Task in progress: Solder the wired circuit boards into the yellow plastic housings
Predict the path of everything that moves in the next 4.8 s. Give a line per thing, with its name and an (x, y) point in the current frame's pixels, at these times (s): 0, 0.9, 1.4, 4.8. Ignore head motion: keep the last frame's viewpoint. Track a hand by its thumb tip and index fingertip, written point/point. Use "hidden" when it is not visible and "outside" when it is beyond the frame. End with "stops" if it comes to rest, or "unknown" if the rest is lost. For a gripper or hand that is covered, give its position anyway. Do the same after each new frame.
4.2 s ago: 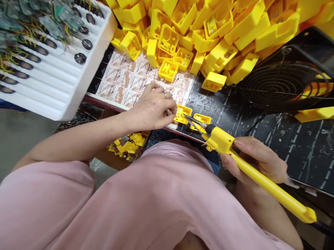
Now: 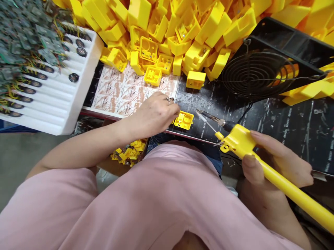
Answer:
yellow soldering gun: (240, 141) (222, 140) (225, 137) (215, 60)
yellow plastic housing: (153, 76) (153, 76) (153, 76) (172, 108)
yellow plastic housing: (195, 80) (195, 80) (195, 80) (192, 88)
left hand: (177, 112)/(172, 114) (177, 109)/(172, 114) (178, 112)/(176, 114) (169, 112)/(174, 99)
right hand: (238, 150)/(258, 132) (222, 154)/(226, 154) (219, 149)/(229, 139) (195, 90)/(194, 83)

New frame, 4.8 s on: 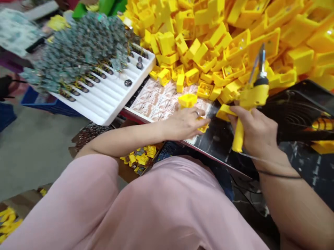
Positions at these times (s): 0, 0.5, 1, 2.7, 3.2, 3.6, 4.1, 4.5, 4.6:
yellow soldering gun: (254, 97) (247, 125) (223, 114) (297, 167) (231, 153) (232, 153) (241, 151) (238, 149) (238, 149)
yellow plastic housing: (225, 113) (215, 137) (209, 134) (217, 138) stops
wired circuit board: (120, 61) (118, 59) hidden (184, 128) hidden hidden hidden hidden hidden
left hand: (197, 128)/(203, 118) (114, 51)/(107, 59) unknown
right hand: (228, 115)/(228, 110) (216, 139)/(221, 132) (199, 135)/(202, 124) outside/(309, 159) (230, 161)/(241, 163) (236, 162)/(243, 165) (238, 162)/(251, 156) (235, 159)/(257, 147) (235, 159)/(257, 147)

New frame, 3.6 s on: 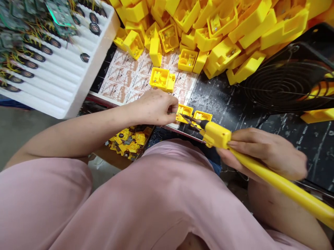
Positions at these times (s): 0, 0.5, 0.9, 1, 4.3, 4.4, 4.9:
yellow soldering gun: (217, 136) (228, 134) (224, 131) (225, 131) (252, 135) (267, 141) (220, 143)
yellow plastic housing: (184, 115) (184, 115) (184, 115) (184, 115) (177, 112) hidden hidden
left hand: (169, 114)/(169, 115) (169, 112)/(169, 114) (173, 107)/(173, 108) (174, 107)/(173, 108) (180, 103)/(176, 107) (181, 104)/(178, 108) (180, 108)/(176, 113)
right hand: (220, 147)/(228, 148) (224, 145)/(238, 139) (221, 142)/(245, 128) (222, 142)/(245, 128) (239, 157)/(268, 123) (268, 173)/(294, 135) (215, 153)/(228, 152)

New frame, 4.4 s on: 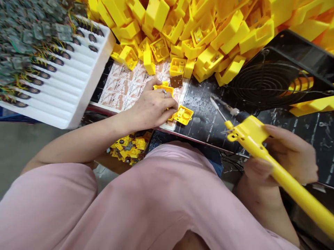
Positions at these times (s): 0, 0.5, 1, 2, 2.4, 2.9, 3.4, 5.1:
yellow soldering gun: (252, 135) (212, 141) (204, 140) (209, 135) (211, 133) (222, 132) (230, 128) (250, 111)
yellow plastic housing: (183, 115) (183, 115) (183, 115) (183, 115) (183, 115) (183, 115) (183, 115) (157, 119)
left hand: (174, 107)/(172, 112) (174, 111)/(171, 116) (175, 112)/(172, 114) (178, 106)/(176, 112) (178, 107)/(177, 111) (179, 107)/(176, 112) (179, 108)/(176, 112) (160, 120)/(167, 119)
right hand: (254, 165)/(274, 128) (209, 151)/(219, 149) (204, 153)/(211, 158) unknown

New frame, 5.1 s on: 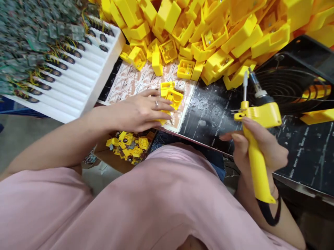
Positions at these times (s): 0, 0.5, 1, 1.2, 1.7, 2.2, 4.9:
yellow soldering gun: (261, 117) (184, 81) (221, 109) (223, 111) (235, 126) hidden (223, 147)
yellow plastic housing: (162, 119) (157, 115) (157, 115) (157, 115) hidden hidden hidden
yellow plastic housing: (175, 99) (170, 101) (191, 125) (191, 126) (183, 122) stops
wired circuit board: hidden hidden (162, 86) (154, 101) hidden hidden hidden
left hand: (166, 121)/(173, 120) (170, 71)/(166, 77) (171, 60)/(180, 72) (175, 86)/(177, 93) (174, 113)/(175, 116) (178, 111)/(177, 114) (173, 116)/(172, 121)
right hand: (221, 134)/(227, 118) (177, 106)/(168, 96) (193, 135)/(198, 119) (191, 136)/(199, 120) (211, 148)/(218, 137) unknown

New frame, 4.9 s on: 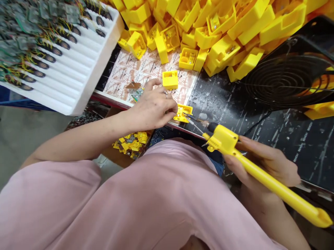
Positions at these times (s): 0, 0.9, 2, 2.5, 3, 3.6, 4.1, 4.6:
yellow soldering gun: (223, 140) (222, 138) (242, 129) (245, 131) (286, 125) (222, 98) (223, 100) (228, 101)
yellow plastic housing: (183, 114) (183, 114) (183, 114) (126, 106) hidden hidden hidden hidden
yellow plastic housing: (170, 80) (170, 80) (170, 80) (170, 80) (201, 110) (200, 110) (198, 115) (207, 122)
yellow plastic housing: (162, 49) (162, 49) (162, 49) (162, 49) (162, 49) (161, 54) (173, 104) (187, 114)
yellow plastic housing: (171, 37) (171, 37) (171, 37) (171, 37) (171, 37) (170, 42) (179, 84) (177, 85)
wired circuit board: (138, 94) (138, 94) hidden (116, 125) hidden hidden hidden hidden
left hand: (173, 108)/(172, 114) (174, 113)/(170, 114) (173, 107)/(174, 104) (145, 115)/(148, 98) (195, 106)/(198, 103) (166, 57)/(165, 39) (171, 112)/(176, 103) (176, 115)/(179, 113)
right hand: (217, 153)/(231, 138) (229, 156)/(230, 137) (236, 141)/(259, 126) (237, 138)/(270, 128) (244, 143)/(307, 133) (198, 120)/(199, 109) (194, 125)/(199, 112) (201, 123)/(207, 112)

